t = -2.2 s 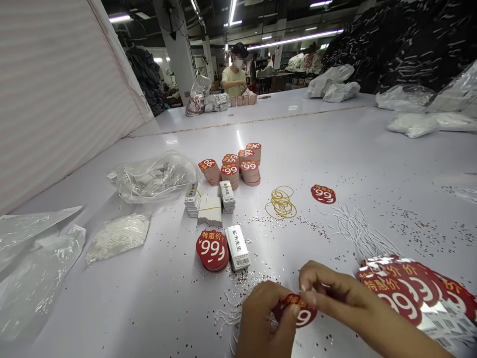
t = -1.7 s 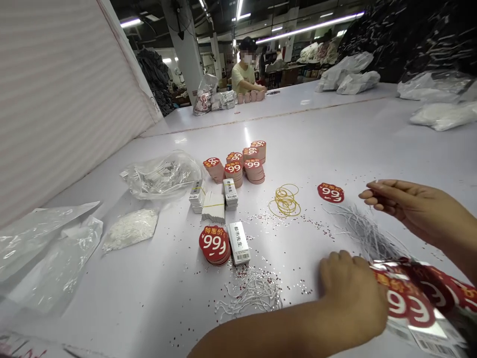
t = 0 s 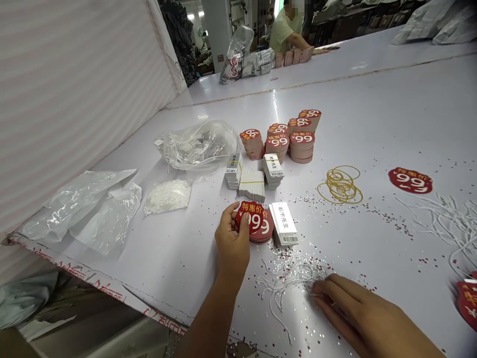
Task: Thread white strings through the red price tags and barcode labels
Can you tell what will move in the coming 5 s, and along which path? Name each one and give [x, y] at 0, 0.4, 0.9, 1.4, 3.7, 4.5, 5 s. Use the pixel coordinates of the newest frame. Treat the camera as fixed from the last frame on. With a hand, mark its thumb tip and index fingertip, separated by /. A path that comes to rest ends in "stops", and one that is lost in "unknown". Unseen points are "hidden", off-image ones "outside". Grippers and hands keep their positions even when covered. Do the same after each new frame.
red 99 price tag: [250, 218] [249, 218] [249, 218] [247, 221] [332, 276] outside outside
white barcode label: [284, 222] [284, 222] [284, 222] [284, 222] [331, 274] hidden hidden
white string: hidden hidden hidden hidden [338, 271] outside hidden
left hand: [246, 213]/[240, 203] [246, 213]/[242, 207] [245, 213]/[246, 211] [245, 215]/[246, 215] [319, 290]/[340, 286] outside/[452, 277] [275, 214]/[273, 203]

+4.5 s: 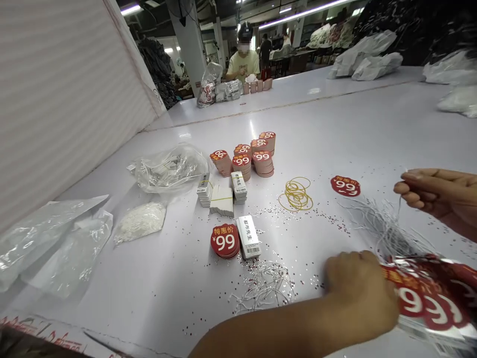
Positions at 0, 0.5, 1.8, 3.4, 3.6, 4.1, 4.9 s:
red 99 price tag: [402, 293] [377, 289] [377, 289] [377, 289] [377, 289] [377, 289] hidden
red 99 price tag: [224, 239] [224, 239] [223, 236] [279, 286] [280, 290] [289, 283] [403, 295]
white barcode label: [248, 235] [248, 235] [248, 235] [281, 316] [281, 316] [334, 322] [416, 330]
white string: hidden hidden hidden hidden hidden [295, 275] [404, 221]
left hand: [394, 287]/[373, 264] [234, 229]/[233, 219] [219, 233]/[211, 220] [271, 271]/[277, 283] [268, 280]/[279, 290] [276, 286]/[292, 293] [401, 285]/[372, 262]
right hand: [402, 170]/[398, 186] [288, 268]/[286, 276] unknown

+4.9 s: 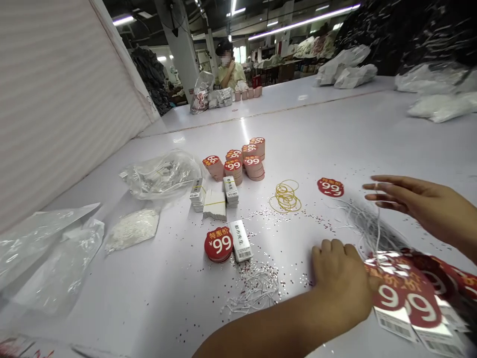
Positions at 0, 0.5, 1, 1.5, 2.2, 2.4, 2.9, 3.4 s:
red 99 price tag: [385, 289] [368, 283] [368, 283] [368, 283] [368, 283] [368, 283] [368, 283] hidden
red 99 price tag: [219, 243] [219, 243] [219, 243] [219, 242] [209, 240] [208, 241] [206, 242] [203, 243]
white barcode label: [394, 321] [377, 318] hidden hidden hidden hidden hidden hidden
left hand: [379, 279]/[355, 259] [208, 240]/[204, 232] [211, 243]/[209, 234] [215, 243]/[208, 233] [206, 242]/[199, 230] [206, 242]/[199, 231] [204, 243]/[197, 231] [200, 243]/[201, 241]
right hand: [377, 179]/[371, 182] [273, 286]/[274, 299] [266, 281]/[273, 296] [272, 299]/[281, 316] [257, 299]/[267, 319] [256, 297]/[262, 314] [252, 301]/[255, 313] unknown

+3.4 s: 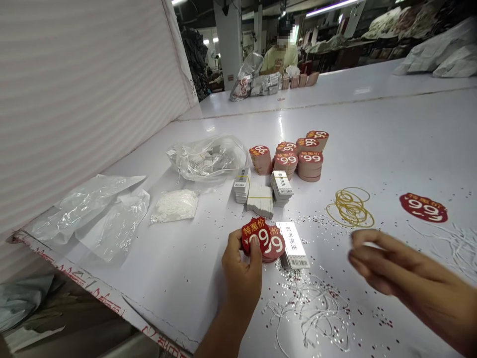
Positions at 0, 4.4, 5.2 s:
red 99 price tag: [256, 237] outside hidden
left hand: [254, 237]/[253, 234] [345, 259]/[346, 250] [258, 237]/[255, 227]

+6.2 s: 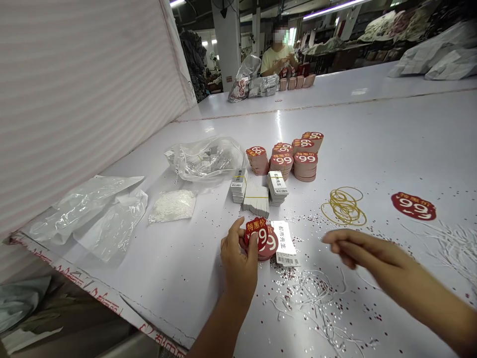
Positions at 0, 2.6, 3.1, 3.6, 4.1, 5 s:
red 99 price tag: [257, 234] [334, 313] [350, 309] [388, 338] outside outside
white barcode label: [284, 242] [341, 338] outside outside outside outside
white string: [328, 254] hidden [352, 307] [373, 319] outside hidden
left hand: [249, 234]/[243, 221] [325, 312]/[342, 319] [334, 311]/[357, 322] [376, 324]/[388, 349] [476, 348]/[475, 330] [261, 237]/[251, 225]

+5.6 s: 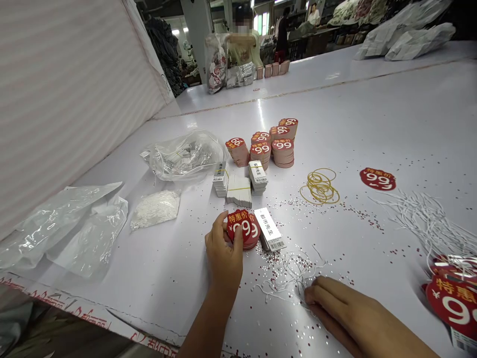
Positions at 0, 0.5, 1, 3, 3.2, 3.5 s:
red 99 price tag: [240, 226] [237, 225] [232, 225] [302, 288] [302, 290] [307, 294]
white barcode label: [269, 228] [269, 228] [269, 228] [315, 318] [314, 310] [320, 325]
white string: hidden [313, 287] hidden [314, 263] hidden hidden
left hand: [236, 227]/[227, 213] [234, 226]/[227, 216] [231, 225]/[233, 224] [301, 281]/[301, 281] [300, 284]/[309, 292] [298, 284]/[306, 289]
right hand: [309, 299]/[312, 319] [322, 287]/[326, 304] unknown

